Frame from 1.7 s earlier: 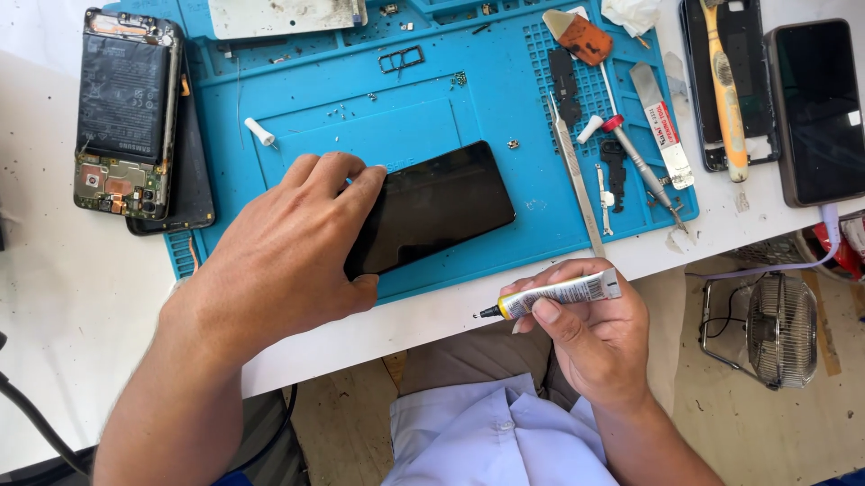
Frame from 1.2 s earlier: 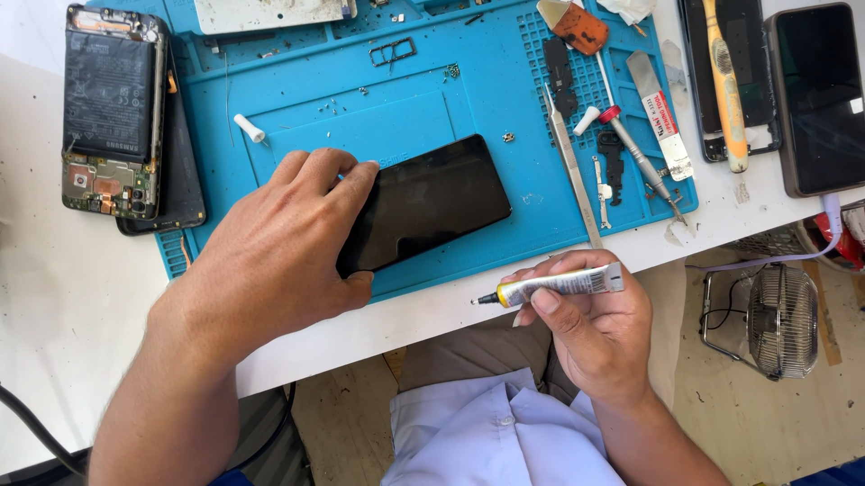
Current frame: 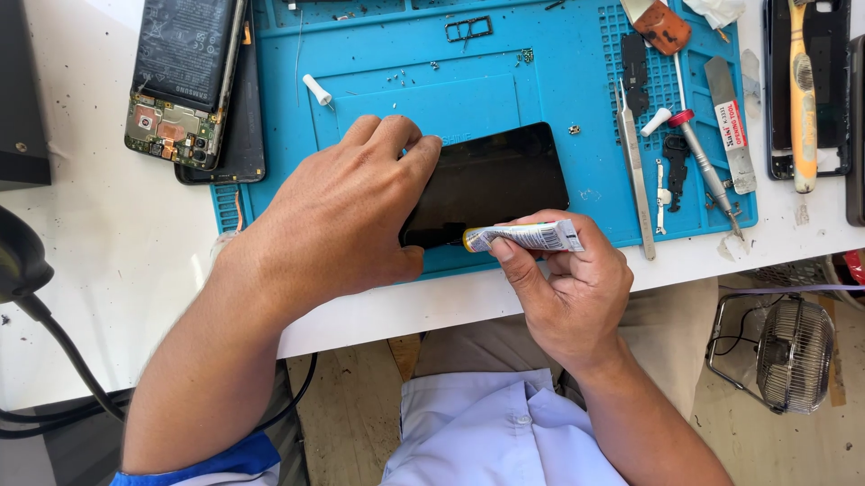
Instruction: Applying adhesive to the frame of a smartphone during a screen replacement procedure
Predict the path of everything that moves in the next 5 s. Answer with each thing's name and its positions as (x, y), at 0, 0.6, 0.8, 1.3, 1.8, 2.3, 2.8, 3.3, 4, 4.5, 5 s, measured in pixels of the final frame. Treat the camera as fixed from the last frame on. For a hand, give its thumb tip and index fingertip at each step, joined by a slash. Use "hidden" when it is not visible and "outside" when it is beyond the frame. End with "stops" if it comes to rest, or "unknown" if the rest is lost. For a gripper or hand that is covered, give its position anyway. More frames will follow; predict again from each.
yellow and silver glue tube: (520, 238) (527, 248) (527, 271) (502, 301) (504, 296) (507, 295) (511, 292) (518, 291) (520, 290) (529, 286) (533, 284)
right hand: (499, 244)/(522, 222) (507, 252)/(528, 233) (512, 274)/(532, 262) (491, 305)/(512, 302) (496, 296)/(514, 295) (497, 296)/(515, 292) (501, 294)/(519, 285) (510, 288)/(529, 285) (511, 290)/(528, 281) (517, 280)/(538, 279) (521, 280)/(542, 279)

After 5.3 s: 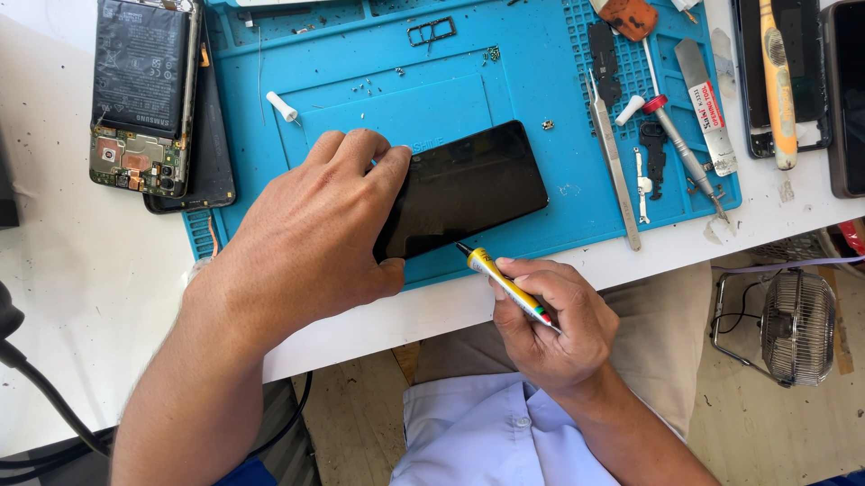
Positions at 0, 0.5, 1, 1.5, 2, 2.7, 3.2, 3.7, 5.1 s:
yellow and silver glue tube: (512, 286) (526, 286) (529, 284) (528, 282) (532, 282) (537, 281) (543, 280) (555, 279) (560, 276)
left hand: (388, 261)/(393, 183) (389, 260)/(397, 176) (386, 263)/(398, 174) (388, 261)/(396, 176) (387, 262)/(397, 175) (387, 261)/(404, 157) (387, 261)/(404, 157) (388, 264)/(401, 164) (386, 262)/(401, 167)
right hand: (499, 286)/(521, 281) (511, 281)/(536, 280) (515, 277)/(538, 277) (513, 276)/(536, 276) (517, 276)/(539, 276) (524, 272)/(546, 274) (531, 271)/(550, 275) (544, 269)/(564, 275) (548, 269)/(569, 272)

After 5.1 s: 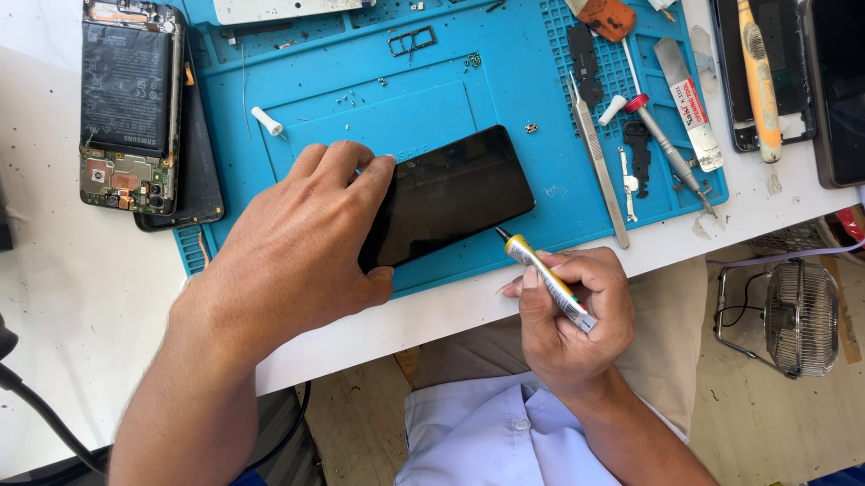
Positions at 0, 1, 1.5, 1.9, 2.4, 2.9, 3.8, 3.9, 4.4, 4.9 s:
yellow and silver glue tube: (547, 279) (564, 274) (554, 270) (564, 273) (564, 271) (563, 270) (572, 266) (576, 265) (574, 266) (583, 265)
left hand: (374, 271)/(385, 177) (376, 272)/(387, 178) (379, 277)/(384, 178) (379, 277)/(385, 178) (378, 275)/(386, 172) (379, 277)/(386, 172) (379, 276)/(388, 164) (379, 277)/(386, 166) (380, 274)/(388, 160) (380, 275)/(387, 159)
right hand: (535, 272)/(556, 275) (547, 267)/(573, 268) (539, 266)/(562, 264) (548, 268)/(574, 267) (545, 264)/(570, 263) (546, 263)/(569, 263) (554, 259)/(578, 257) (556, 256)/(581, 257) (555, 258)/(579, 257) (564, 255)/(587, 256)

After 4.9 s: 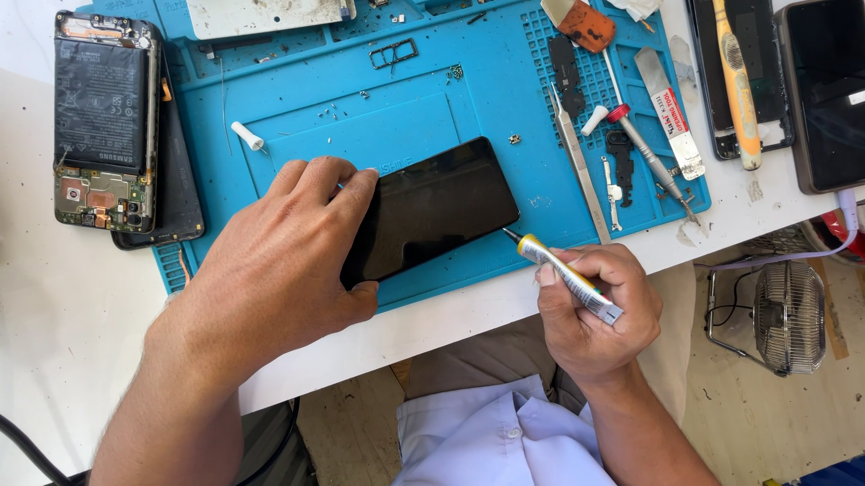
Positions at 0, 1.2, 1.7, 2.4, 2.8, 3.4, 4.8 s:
yellow and silver glue tube: (568, 275) (575, 271) (583, 268) (660, 228) (661, 155) (467, 45) (420, 87)
black smartphone with new screen: (426, 212) (425, 213) (426, 213) (423, 213) (419, 214) (417, 210) (386, 190)
left hand: (365, 290)/(369, 173) (366, 290)/(369, 176) (365, 292)/(367, 181) (365, 292)/(367, 178) (361, 289)/(359, 175) (359, 291)/(342, 216) (334, 237)/(334, 175)
right hand: (548, 266)/(571, 266) (557, 260)/(582, 261) (564, 257)/(587, 261) (633, 229)/(663, 220) (630, 161)/(662, 140) (445, 78)/(449, 42) (407, 120)/(407, 90)

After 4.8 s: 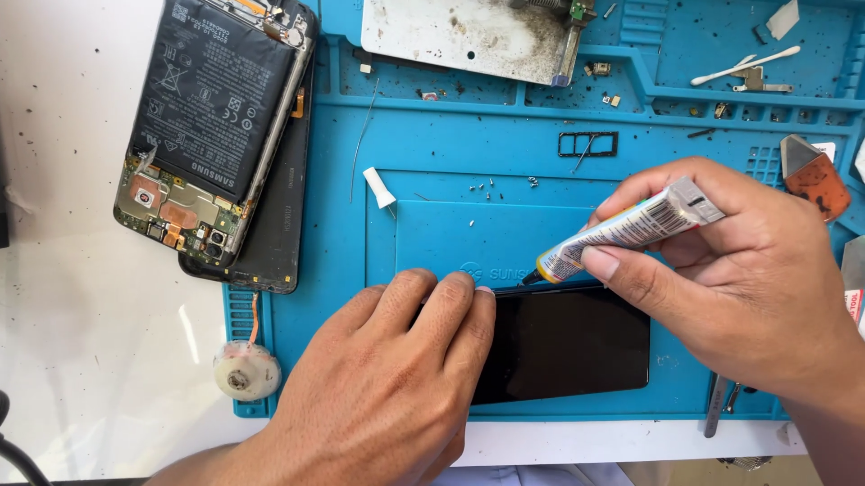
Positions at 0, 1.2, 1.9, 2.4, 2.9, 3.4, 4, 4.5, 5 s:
yellow and silver glue tube: (624, 229) (618, 258) (617, 277) (611, 276) (612, 282) (617, 304) (618, 305) (625, 295) (641, 318)
black smartphone with new screen: (541, 344) (533, 332) (528, 326) (532, 330) (533, 332) (531, 334) (534, 336) (541, 345) (534, 353)
left hand: (455, 366)/(479, 293) (480, 316)/(481, 295) (484, 318)/(484, 301) (486, 317)/(483, 301) (483, 319)/(484, 301) (485, 317)/(483, 301) (486, 326)/(483, 302) (472, 348)/(491, 290) (459, 363)/(487, 296)
right hand: (591, 259)/(603, 219) (591, 280)/(596, 242) (586, 284)/(595, 254) (572, 289)/(587, 254) (578, 295)/(593, 258) (587, 315)/(598, 279) (593, 313)/(606, 280) (591, 308)/(614, 277) (610, 326)/(639, 312)

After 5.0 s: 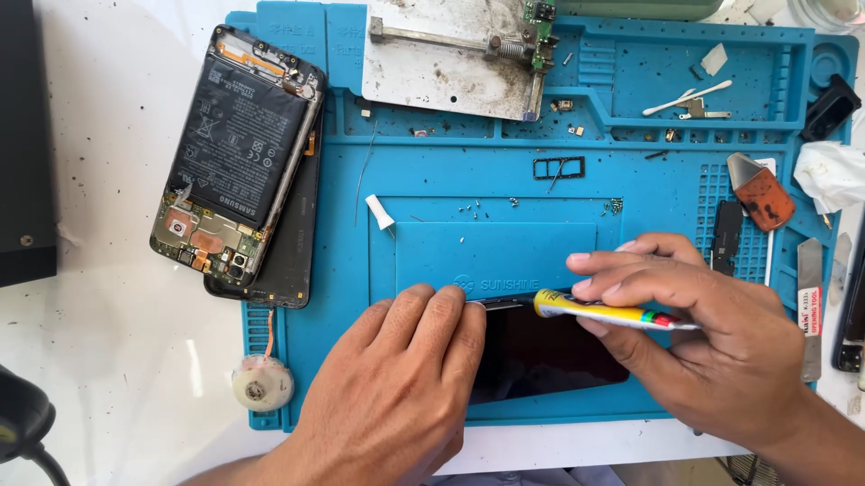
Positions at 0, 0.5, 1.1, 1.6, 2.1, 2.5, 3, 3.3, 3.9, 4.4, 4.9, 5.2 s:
yellow and silver glue tube: (608, 313) (682, 336) (685, 468) (670, 454) (719, 413) (678, 420) (658, 405) (667, 406) (668, 403) (661, 395) stops
black smartphone with new screen: (520, 351) (530, 357) (572, 425) (571, 441) (567, 441) (562, 437) (554, 429) (556, 429) (557, 431) (557, 427) stops
left hand: (454, 364)/(477, 302) (441, 398)/(475, 325) (501, 409)/(523, 375) (509, 427)/(528, 392) (504, 425)/(527, 390) (472, 421)/(525, 381) (456, 417)/(519, 379) (461, 419)/(521, 378) stops
right hand: (584, 322)/(606, 308) (648, 339)/(684, 323) (652, 449)/(710, 476) (637, 438)/(693, 460) (678, 404)/(716, 392) (637, 412)/(681, 399) (626, 398)/(659, 386) (633, 397)/(667, 389) (633, 402)/(664, 385) (628, 397)/(658, 375) stops

